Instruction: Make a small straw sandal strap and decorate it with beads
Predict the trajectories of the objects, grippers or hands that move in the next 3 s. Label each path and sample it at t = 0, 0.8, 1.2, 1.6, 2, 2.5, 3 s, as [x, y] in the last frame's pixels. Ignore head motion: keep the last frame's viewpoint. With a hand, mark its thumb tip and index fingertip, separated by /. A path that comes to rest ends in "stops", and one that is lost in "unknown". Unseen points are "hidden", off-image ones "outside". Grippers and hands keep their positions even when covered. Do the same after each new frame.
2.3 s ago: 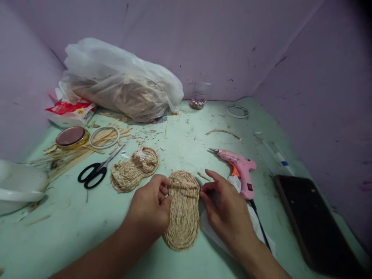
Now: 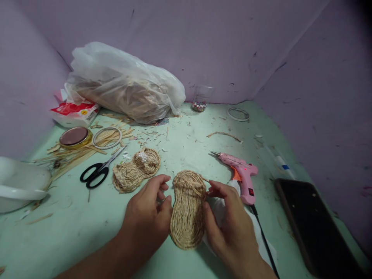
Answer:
left hand: [167, 198]/[168, 181] [173, 205]/[175, 177] [172, 206]/[176, 186] [173, 205]/[177, 187] [172, 205]/[177, 187] [166, 199]/[167, 186] [173, 203]/[172, 215]
right hand: [209, 202]/[208, 184] [207, 200]/[212, 180] [207, 191]/[206, 184] [192, 188]/[187, 181] [191, 187]/[184, 186] [239, 174]/[232, 165] [259, 177]/[258, 178]

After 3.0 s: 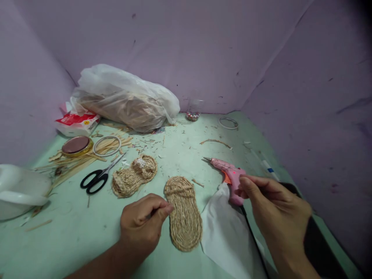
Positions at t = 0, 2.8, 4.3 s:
left hand: [168, 204]/[167, 214] [174, 267]/outside [176, 225]/[171, 234]
right hand: [241, 177]/[242, 179] [226, 201]/[229, 217] [204, 226]/[204, 243]

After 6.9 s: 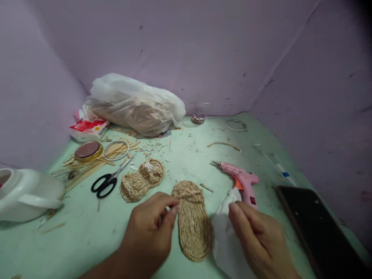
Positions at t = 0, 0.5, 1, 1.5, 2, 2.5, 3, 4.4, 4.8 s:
plain woven straw sandal: [192, 220] [192, 220] [192, 205] [186, 210] [187, 220] [192, 233] [196, 239] stops
left hand: [173, 208]/[179, 210] [175, 205]/[169, 202] [177, 205]/[173, 202] [180, 209]/[175, 212] [183, 215]/[178, 223] [184, 212]/[179, 211] [185, 208]/[184, 216] [188, 210]/[187, 215] [185, 211]/[185, 215]
right hand: [230, 210]/[240, 237] [217, 200]/[211, 191] [203, 207]/[213, 204] [200, 207]/[215, 212] [212, 199]/[214, 191] [203, 199]/[208, 190] [204, 208]/[202, 189] [215, 203]/[213, 192] [241, 192]/[258, 211]

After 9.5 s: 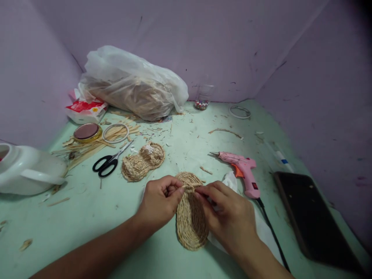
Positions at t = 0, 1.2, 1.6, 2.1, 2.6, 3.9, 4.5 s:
left hand: [183, 190]/[182, 193] [183, 190]/[180, 193] [184, 190]/[181, 192] [169, 182]/[172, 177] [180, 187]/[184, 182] [180, 188]/[182, 192] [173, 191]/[175, 190]
right hand: [200, 195]/[195, 193] [197, 189]/[196, 186] [199, 191]/[195, 187] [221, 179]/[219, 175] [203, 189]/[199, 185] [204, 187]/[200, 186] [195, 185]/[191, 167]

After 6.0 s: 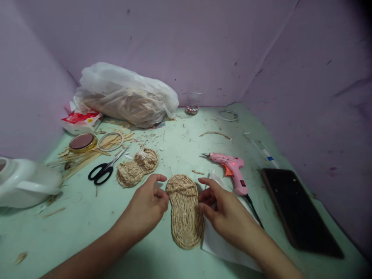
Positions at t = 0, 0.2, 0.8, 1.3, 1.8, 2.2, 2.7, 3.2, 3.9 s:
plain woven straw sandal: [185, 211] [181, 194] [185, 193] [186, 192] [173, 179] [156, 167] [105, 162] [123, 171] [43, 124]
left hand: [167, 199]/[166, 181] [170, 192]/[163, 173] [180, 187]/[175, 175] [182, 189]/[171, 173] [169, 185]/[156, 163] [152, 174]/[140, 153] [95, 164]/[106, 132] [116, 171]/[123, 141] [62, 132]/[58, 132]
right hand: [204, 204]/[197, 181] [202, 197]/[199, 177] [195, 194]/[198, 173] [195, 195]/[200, 172] [210, 186]/[209, 177] [233, 172]/[234, 155] [206, 173]/[201, 169] [169, 156]/[157, 159] [259, 107]/[277, 90]

